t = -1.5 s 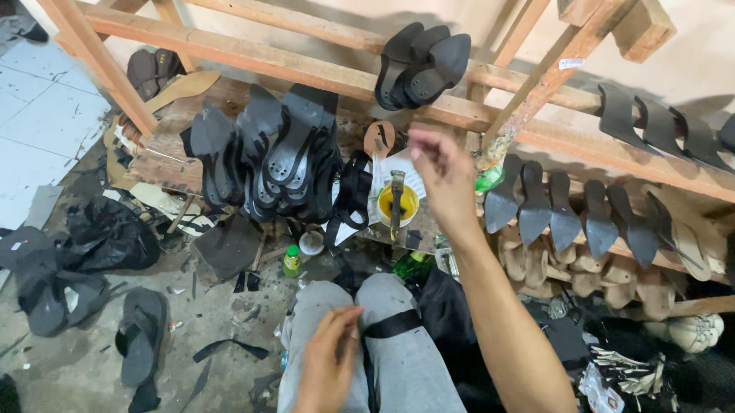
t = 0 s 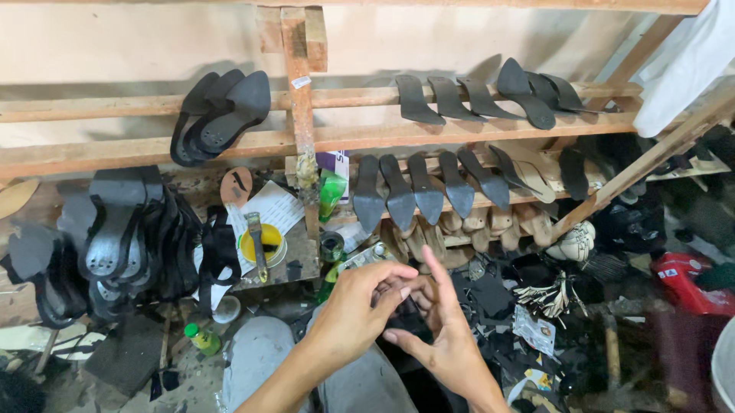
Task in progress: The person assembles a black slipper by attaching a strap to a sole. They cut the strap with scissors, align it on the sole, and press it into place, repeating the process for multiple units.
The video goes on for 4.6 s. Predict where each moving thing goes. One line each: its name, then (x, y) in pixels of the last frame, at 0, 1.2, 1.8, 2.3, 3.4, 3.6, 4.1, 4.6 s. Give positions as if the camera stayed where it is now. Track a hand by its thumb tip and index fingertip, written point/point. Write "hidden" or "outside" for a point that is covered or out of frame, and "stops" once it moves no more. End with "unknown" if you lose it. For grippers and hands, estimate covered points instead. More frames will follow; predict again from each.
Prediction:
black pointed shoe sole: hidden hidden (242, 372) (231, 412) (221, 409) (221, 412) (218, 412) outside
long black fabric strap: (407, 301) (434, 220) (321, 322) (282, 341) (278, 409) (279, 411) outside (286, 386)
right hand: (391, 333)/(421, 253) (436, 226)/(422, 220) (308, 335)/(303, 319) (277, 360)/(268, 340) outside/(243, 395) outside/(240, 397) outside/(231, 405) (248, 394)/(248, 386)

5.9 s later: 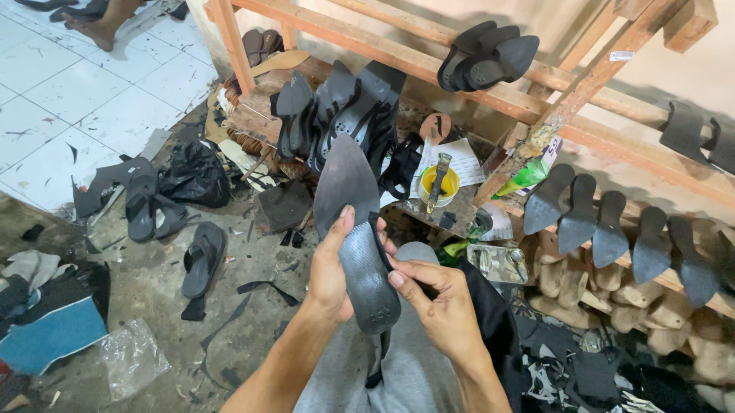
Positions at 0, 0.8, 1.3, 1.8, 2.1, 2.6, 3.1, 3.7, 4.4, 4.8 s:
black pointed shoe sole: (358, 235) (352, 228) (325, 215) (316, 217) (309, 276) (366, 317) (372, 289) (375, 304) (358, 290) (354, 286)
long black fabric strap: (384, 255) (382, 255) (387, 261) (387, 262) (403, 235) (415, 232) (396, 240) (397, 262) (382, 261) (389, 281)
left hand: (342, 212)/(377, 225) (342, 217)/(373, 230) (313, 191)/(343, 210) (294, 194)/(324, 205) (338, 253)/(365, 234) (388, 273)/(391, 265) (362, 234)/(366, 226) (366, 244)/(388, 237) (328, 214)/(367, 234) (321, 216)/(358, 234)
right hand: (390, 282)/(387, 262) (381, 277)/(380, 255) (405, 287)/(400, 267) (392, 292)/(395, 269) (414, 258)/(408, 244) (442, 247)/(427, 230) (412, 281)/(411, 255) (387, 281)/(392, 252) (397, 290)/(392, 283) (396, 300)/(391, 294)

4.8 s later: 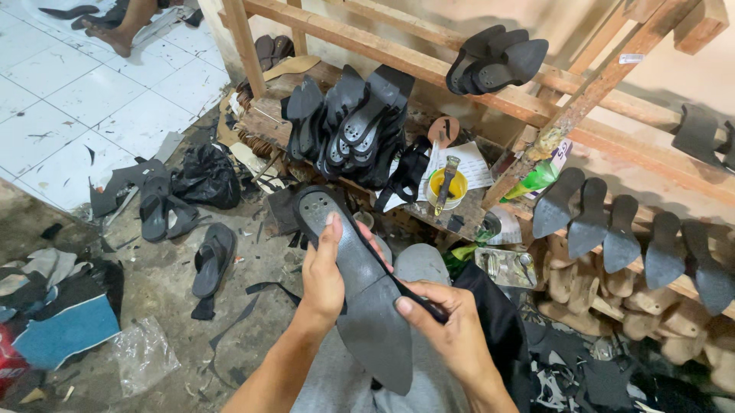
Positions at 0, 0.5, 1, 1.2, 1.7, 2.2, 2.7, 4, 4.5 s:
black pointed shoe sole: (361, 287) (395, 283) (397, 266) (410, 250) (373, 245) (349, 223) (354, 267) (304, 196) (361, 204)
long black fabric strap: (396, 282) (413, 263) (412, 253) (419, 246) (392, 238) (383, 226) (394, 262) (366, 230) (399, 264)
orange-handled scissors: hidden hidden hidden hidden hidden (425, 347) (443, 267) (421, 396) (437, 242)
left hand: (329, 217)/(366, 235) (398, 301)/(400, 250) (401, 259)/(409, 250) (405, 254)/(406, 244) (385, 228)/(380, 244) (368, 248)/(364, 215) (364, 300)/(369, 254) (334, 182)/(327, 173) (374, 217)/(368, 192)
right hand: (402, 301)/(398, 295) (438, 267)/(423, 247) (439, 258)/(414, 241) (435, 273)/(420, 253) (411, 390)/(409, 385) (443, 348)/(405, 354) (449, 261)/(419, 262) (415, 359)/(418, 356) (402, 277)/(416, 260)

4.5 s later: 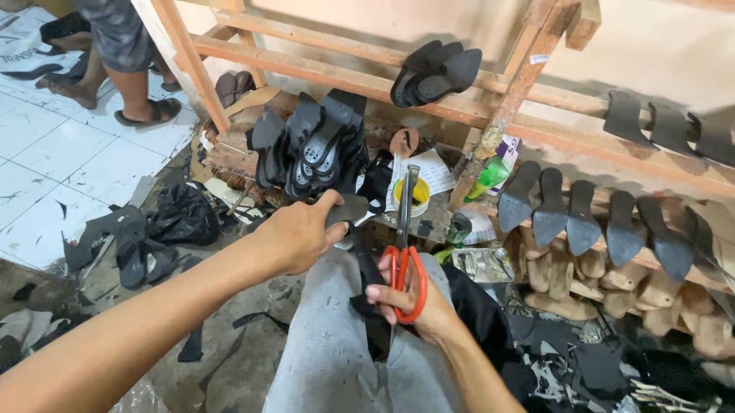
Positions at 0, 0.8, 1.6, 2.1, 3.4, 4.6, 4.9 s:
black pointed shoe sole: (327, 220) (317, 294) (318, 300) (311, 311) (310, 318) (366, 285) (368, 295)
long black fabric strap: (370, 273) (344, 263) (347, 268) (350, 288) (337, 293) (361, 319) (359, 327)
orange-handled scissors: (403, 247) (409, 342) (401, 331) (389, 323) (389, 327) (394, 406) outside
left hand: (340, 231)/(333, 208) (330, 270)/(349, 260) (329, 276)/(350, 265) (343, 290)/(331, 248) (341, 299)/(319, 240) (360, 288)/(364, 260) (352, 285)/(376, 268)
right hand: (373, 285)/(386, 267) (428, 346)/(405, 377) (420, 336)/(402, 367) (400, 331)/(394, 360) (390, 351)/(400, 354) (379, 297)/(377, 294) (374, 292)/(398, 264)

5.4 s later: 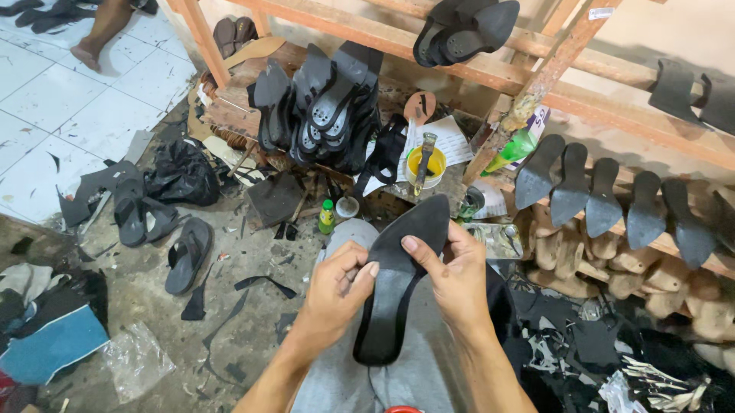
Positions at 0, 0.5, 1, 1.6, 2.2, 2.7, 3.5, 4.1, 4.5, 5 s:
black pointed shoe sole: (394, 279) (371, 250) (364, 229) (333, 219) (373, 312) (354, 272) (354, 239) (361, 250) (344, 222) (368, 294)
long black fabric strap: (402, 312) (386, 284) (383, 267) (370, 213) (402, 281) (370, 226) (379, 266) (384, 281) (370, 252) (414, 244)
left hand: (374, 266)/(376, 271) (357, 243)/(364, 234) (347, 224)/(351, 221) (305, 244)/(314, 218) (383, 277)/(382, 278) (347, 234)/(351, 228) (333, 216)/(335, 192) (346, 225)/(347, 198) (323, 210)/(320, 189) (339, 260)/(361, 243)
right hand: (406, 241)/(410, 230) (406, 235)/(388, 234) (374, 244)/(367, 232) (426, 237)/(411, 243) (402, 217)/(385, 231) (373, 269)/(366, 269) (383, 272)/(367, 260) (386, 242)/(371, 247) (371, 264)/(359, 275) (443, 230)/(426, 240)

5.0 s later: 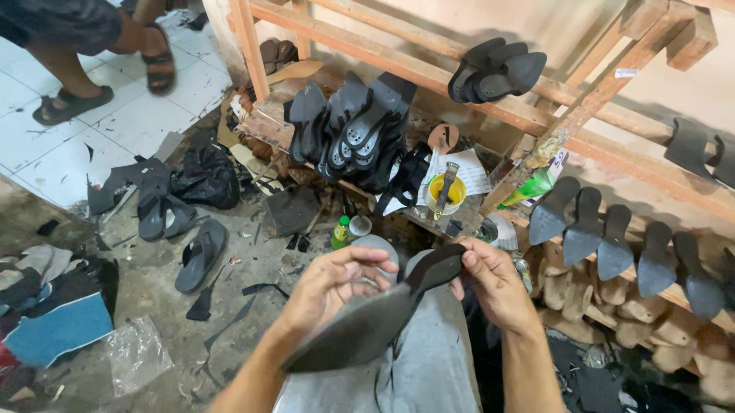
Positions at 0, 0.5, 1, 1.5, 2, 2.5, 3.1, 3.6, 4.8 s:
black pointed shoe sole: (385, 307) (386, 303) (380, 269) (371, 259) (375, 264) (391, 295) (395, 249) (385, 256) (379, 263)
long black fabric strap: (434, 264) (408, 286) (402, 232) (386, 237) (381, 245) (397, 280) (416, 263) (404, 288) (392, 291)
left hand: (363, 270)/(384, 257) (384, 275)/(393, 266) (368, 249)/(376, 240) (359, 240)/(367, 230) (354, 239)/(362, 259) (374, 269)/(381, 272) (406, 261)/(409, 227) (362, 229)/(366, 214) (362, 230)/(386, 228)
right hand: (462, 254)/(444, 262) (426, 228)/(415, 237) (390, 268)/(380, 255) (392, 288)/(386, 289) (382, 292)/(378, 290) (407, 249)/(407, 252) (445, 266)/(429, 258) (414, 298)/(409, 286) (407, 309)/(377, 306)

